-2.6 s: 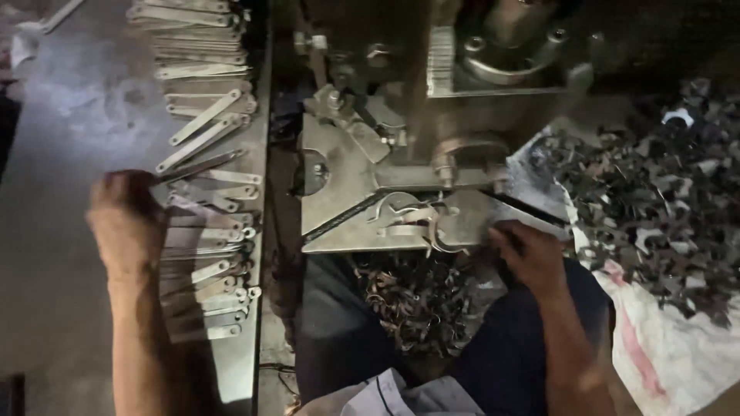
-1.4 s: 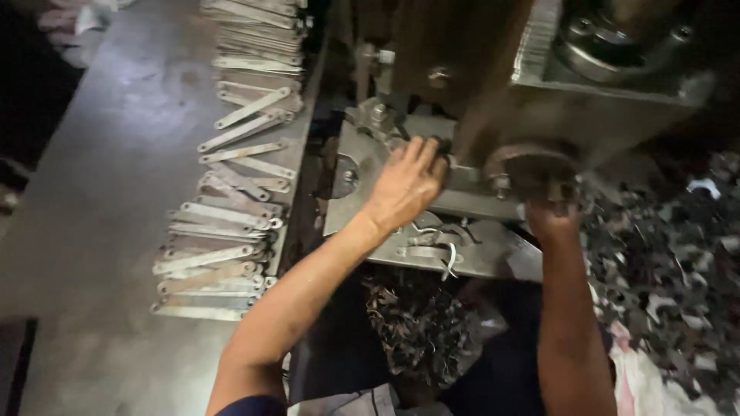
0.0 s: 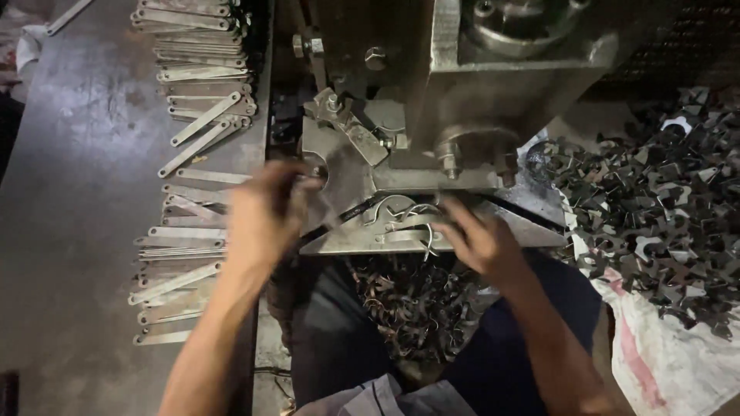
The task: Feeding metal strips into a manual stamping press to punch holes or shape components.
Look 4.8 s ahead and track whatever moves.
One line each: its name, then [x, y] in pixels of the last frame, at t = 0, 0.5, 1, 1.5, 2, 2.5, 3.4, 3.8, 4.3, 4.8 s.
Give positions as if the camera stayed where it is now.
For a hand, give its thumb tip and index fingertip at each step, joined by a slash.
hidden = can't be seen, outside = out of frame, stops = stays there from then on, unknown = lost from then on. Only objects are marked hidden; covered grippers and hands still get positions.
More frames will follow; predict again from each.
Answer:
flat steel strip with end holes: [321, 206] [447, 149] [407, 141] hidden hidden hidden hidden hidden hidden hidden
flat steel strip with end holes: [215, 176] [215, 176] [215, 176] [215, 176] [256, 171] [432, 148] hidden hidden hidden hidden
flat steel strip with end holes: [199, 195] [199, 195] [199, 195] [199, 195] [199, 195] [199, 195] [199, 195] [213, 186] [434, 157] [434, 152]
left hand: [299, 185]/[303, 169] [396, 142]/[399, 134] [349, 173]/[356, 149] [193, 180]/[191, 161] [246, 160]/[258, 141] [392, 135]/[397, 129] [171, 206]/[170, 183] [177, 192]/[179, 173] [398, 144]/[398, 139] [392, 162]/[391, 148]
right hand: [443, 232]/[445, 209] [495, 170]/[489, 163] [510, 170]/[508, 156] [469, 250]/[468, 237] [454, 234]/[451, 219] [485, 169]/[477, 174] [491, 241]/[497, 230] [462, 242]/[458, 230] [475, 188]/[468, 186] [501, 163]/[522, 142]

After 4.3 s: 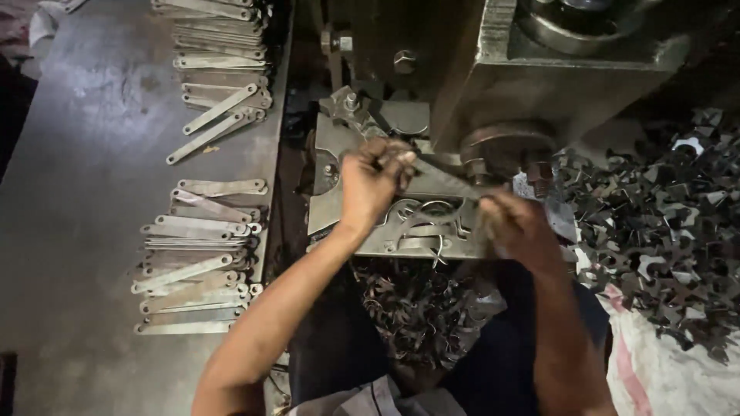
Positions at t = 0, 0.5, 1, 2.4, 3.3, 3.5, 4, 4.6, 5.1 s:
flat steel strip with end holes: [222, 186] [222, 186] [219, 199] [430, 154] hidden hidden hidden hidden hidden
flat steel strip with end holes: hidden hidden hidden [213, 196] [219, 194] [303, 211] [462, 166] hidden hidden
left hand: [411, 157]/[412, 151] [403, 174]/[403, 160] [177, 219]/[183, 197] [387, 186]/[403, 158] [173, 205]/[179, 192] [287, 191]/[294, 175] [414, 152]/[415, 148] [281, 204]/[288, 179] [175, 196]/[182, 194]
right hand: [485, 205]/[477, 202] [511, 180]/[534, 161] [482, 269]/[490, 253] [532, 188]/[540, 184] [506, 249]/[511, 240] [473, 237]/[476, 220] [505, 190]/[498, 188] [535, 223]/[540, 217] [500, 245]/[505, 231]

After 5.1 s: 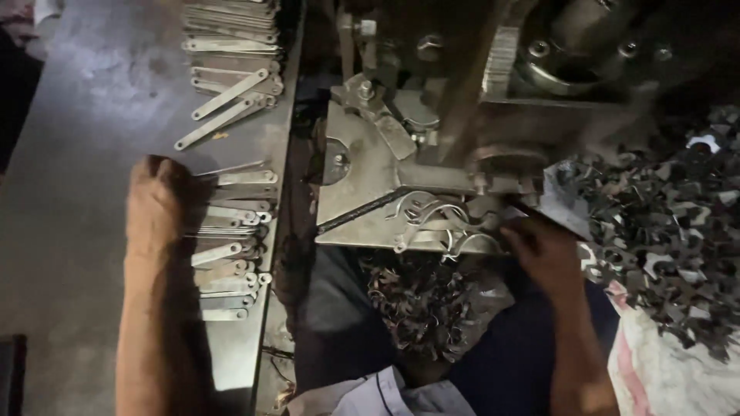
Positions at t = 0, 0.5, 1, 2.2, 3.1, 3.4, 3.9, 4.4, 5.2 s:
flat steel strip with end holes: [225, 170] [433, 188] [455, 143] hidden hidden hidden hidden hidden hidden
flat steel strip with end holes: [240, 178] [240, 178] [240, 178] [235, 176] [455, 150] hidden hidden hidden hidden
flat steel strip with end holes: hidden hidden hidden [240, 180] [240, 180] [240, 180] [247, 190] [316, 184] hidden
left hand: [182, 172]/[189, 171] [404, 153]/[411, 139] [423, 146]/[424, 129] [199, 177]/[207, 163] [416, 154]/[417, 138] [303, 199]/[312, 186] [214, 186]/[209, 176] [247, 160]/[253, 158] [436, 148]/[435, 131]
right hand: [506, 231]/[512, 218] [479, 189]/[472, 177] [515, 159]/[538, 142] [502, 236]/[507, 224] [513, 163]/[543, 144] [533, 209]/[542, 204] [527, 233]/[533, 226] [483, 207]/[499, 184] [528, 162]/[565, 141]

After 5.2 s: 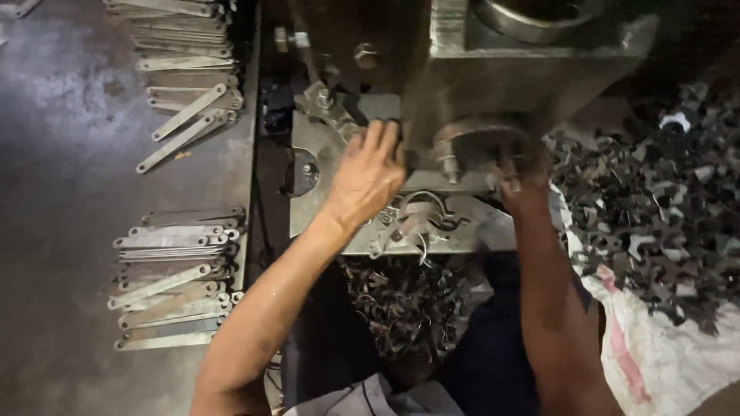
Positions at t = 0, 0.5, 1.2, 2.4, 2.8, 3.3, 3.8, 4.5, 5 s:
flat steel strip with end holes: hidden hidden hidden [174, 259] [174, 259] [179, 239] [416, 171] hidden hidden
left hand: [393, 162]/[391, 145] [227, 242]/[230, 210] [166, 226]/[175, 201] [278, 239]/[284, 208] [143, 250]/[138, 243] [145, 250]/[150, 228] [373, 161]/[379, 153] [274, 238]/[282, 214] [120, 301]/[120, 289]
right hand: [496, 162]/[530, 139] [526, 202]/[533, 210] [449, 236]/[455, 218] [531, 213]/[535, 200] [495, 249]/[503, 241] [468, 241]/[471, 228] [472, 204]/[455, 201] [518, 193]/[529, 185] [487, 256]/[495, 247]

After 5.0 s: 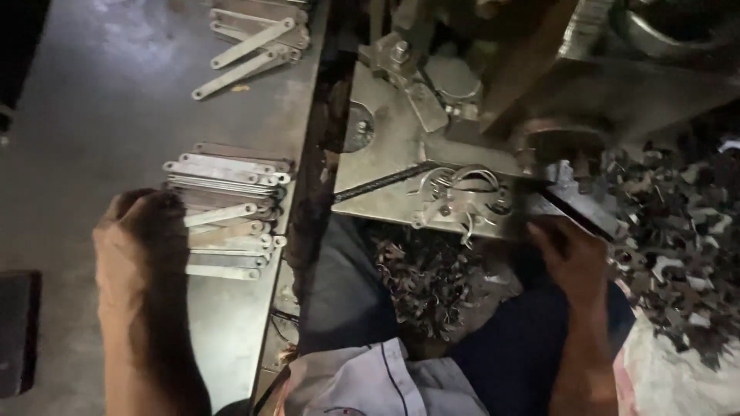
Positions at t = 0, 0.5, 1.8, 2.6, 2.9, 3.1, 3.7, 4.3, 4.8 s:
flat steel strip with end holes: [214, 215] [166, 236] [478, 129] hidden hidden hidden hidden hidden hidden
flat steel strip with end holes: hidden hidden hidden [208, 239] [210, 224] [319, 200] [464, 120] hidden hidden
flat steel strip with end holes: hidden hidden hidden hidden hidden [193, 216] [193, 216] [182, 216] [172, 217]
left hand: [169, 208]/[168, 197] [146, 217]/[145, 201] [439, 133]/[440, 119] [163, 230]/[167, 222] [167, 227]/[166, 212] [296, 210]/[299, 177] [428, 125]/[433, 113] [234, 234]/[228, 208] [145, 242]/[150, 228]
right hand: [532, 224]/[541, 217] [511, 218]/[518, 210] [544, 147]/[541, 136] [521, 213]/[526, 207] [505, 215]/[512, 208] [483, 191]/[493, 176] [524, 144]/[542, 135] [539, 202]/[537, 202] [528, 200]/[535, 194]

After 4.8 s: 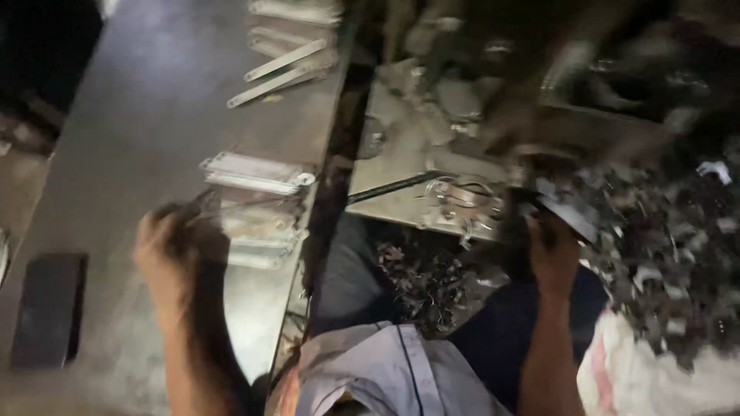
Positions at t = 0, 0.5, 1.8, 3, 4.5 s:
flat steel strip with end holes: [208, 202] [434, 213] hidden hidden hidden
flat steel strip with end holes: hidden [246, 230] [246, 230] [498, 153] hidden
left hand: [182, 223]/[187, 210] [420, 171]/[421, 164] [215, 248]/[211, 231] [458, 137]/[468, 129] [219, 238]/[219, 223]
right hand: [530, 221]/[538, 215] [500, 191]/[513, 181] [552, 232]/[552, 227] [529, 179]/[523, 174] [538, 225]/[543, 221]

